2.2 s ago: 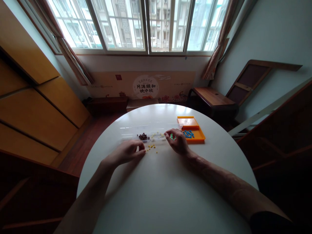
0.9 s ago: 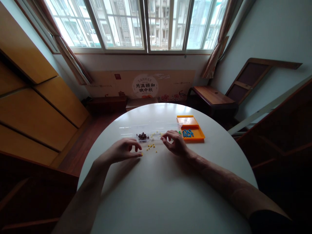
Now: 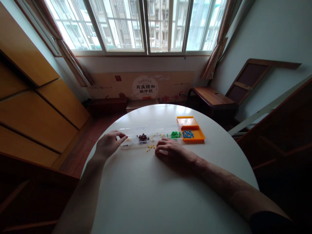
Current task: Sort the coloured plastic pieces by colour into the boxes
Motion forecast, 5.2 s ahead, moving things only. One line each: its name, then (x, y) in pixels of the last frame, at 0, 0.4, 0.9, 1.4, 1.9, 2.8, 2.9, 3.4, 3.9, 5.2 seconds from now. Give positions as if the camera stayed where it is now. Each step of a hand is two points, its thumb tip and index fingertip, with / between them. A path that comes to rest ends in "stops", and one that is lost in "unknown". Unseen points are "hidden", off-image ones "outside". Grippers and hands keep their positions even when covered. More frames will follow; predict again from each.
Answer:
small yellow plastic piece: (156, 153) (158, 150) (159, 149) (157, 148) (140, 140) hidden hidden hidden hidden hidden
left hand: (127, 136)/(124, 139) (128, 135)/(126, 139) (151, 155)/(149, 150) (156, 150)/(156, 152) (141, 141)/(140, 142) (133, 139)/(134, 139) (140, 142)/(141, 143) (157, 150)/(157, 151) (132, 137)/(133, 137) (157, 150)/(158, 150)
right hand: (159, 153)/(157, 156) (158, 151)/(158, 152) (162, 151)/(162, 153) (159, 149)/(158, 151) (159, 151)/(156, 148) (159, 150)/(158, 151) (159, 149)/(158, 150) (159, 149)/(157, 149) (158, 151)/(152, 145) (159, 148)/(158, 148)

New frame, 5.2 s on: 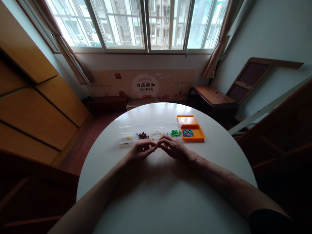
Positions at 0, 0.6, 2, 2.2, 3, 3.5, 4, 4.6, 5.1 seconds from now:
left hand: (157, 148)/(158, 148) (157, 147)/(156, 148) (131, 134)/(130, 134) (128, 135)/(126, 136) (149, 145)/(148, 146) (156, 148)/(157, 149) (131, 135)/(131, 135) (140, 141)/(139, 141) (146, 148)/(147, 150)
right hand: (159, 146)/(158, 147) (159, 147)/(157, 147) (158, 151)/(150, 145) (158, 150)/(153, 148) (158, 148)/(158, 149) (158, 147)/(158, 147) (158, 149)/(159, 149) stops

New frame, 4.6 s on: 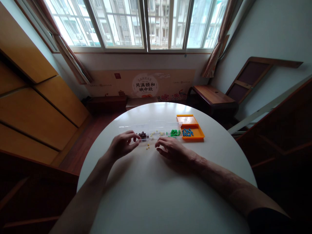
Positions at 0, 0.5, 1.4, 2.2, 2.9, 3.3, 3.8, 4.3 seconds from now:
left hand: (139, 141)/(139, 141) (146, 148)/(146, 150) (134, 136)/(133, 137) (145, 145)/(146, 146) (129, 134)/(129, 133) (146, 147)/(148, 146) (146, 147)/(147, 148) (128, 135)/(128, 134)

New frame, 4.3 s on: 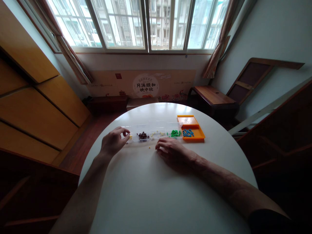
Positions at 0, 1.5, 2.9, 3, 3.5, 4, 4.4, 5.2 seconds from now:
small yellow plastic piece: (150, 148) (129, 135) hidden hidden hidden hidden hidden hidden
left hand: (129, 135)/(129, 134) (128, 135)/(128, 135) (157, 158)/(160, 150) (157, 158)/(160, 151) stops
right hand: (159, 150)/(157, 151) (159, 151)/(158, 152) (173, 154)/(170, 155) (178, 152)/(175, 153) (202, 123)/(203, 114) (191, 118)/(191, 114) (186, 121)/(186, 114) (194, 118)/(191, 118)

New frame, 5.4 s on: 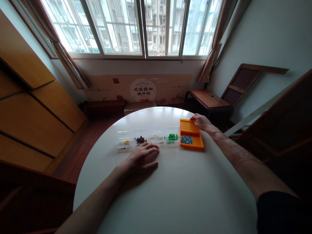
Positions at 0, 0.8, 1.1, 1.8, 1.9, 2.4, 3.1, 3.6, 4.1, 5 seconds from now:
orange hinged box with blue pieces: (191, 136) (192, 142) (192, 143) (193, 134) (192, 133) (196, 134) (199, 137) stops
clear box with green pieces: (172, 138) (172, 138) (172, 138) (172, 138) (172, 138) (172, 138) (172, 138) (172, 138) (172, 138) (172, 147)
left hand: (158, 165)/(160, 154) (158, 164)/(160, 154) (158, 165)/(160, 154) (157, 165)/(160, 155) (157, 165)/(160, 155) (157, 164)/(160, 154) (158, 163)/(161, 154) (158, 164)/(160, 154) (157, 164)/(160, 154) (159, 155)/(161, 150)
right hand: (193, 120)/(190, 121) (200, 148)/(195, 145) (196, 153)/(194, 139) (200, 141)/(192, 131) (199, 140)/(191, 130) (200, 142)/(200, 133) (206, 145)/(199, 135) (203, 142)/(197, 132) (175, 139)/(171, 127) (175, 154)/(174, 147)

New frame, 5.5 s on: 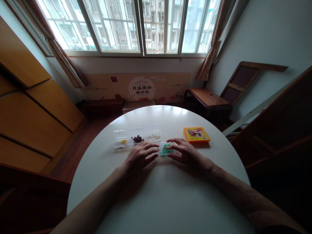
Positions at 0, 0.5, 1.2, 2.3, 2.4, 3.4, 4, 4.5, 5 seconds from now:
clear box with green pieces: (167, 150) (168, 150) (198, 130) (201, 131) stops
clear box with white pieces: (153, 137) (153, 137) (153, 137) (153, 137) (153, 137) (153, 137) (153, 137) (158, 144) (156, 143)
left hand: (156, 155)/(160, 152) (156, 156)/(160, 152) (154, 155)/(157, 150) (154, 155)/(156, 151) (153, 155)/(156, 151) (150, 145)/(150, 134) (154, 139)/(152, 121) (154, 147)/(157, 142) (152, 148)/(157, 145)
right hand: (169, 157)/(167, 150) (171, 156)/(166, 149) (199, 134)/(200, 124) (196, 135)/(198, 124) (196, 135)/(198, 124) (171, 162)/(164, 147) (171, 161)/(164, 148) (174, 151)/(171, 146) (164, 149)/(158, 143)

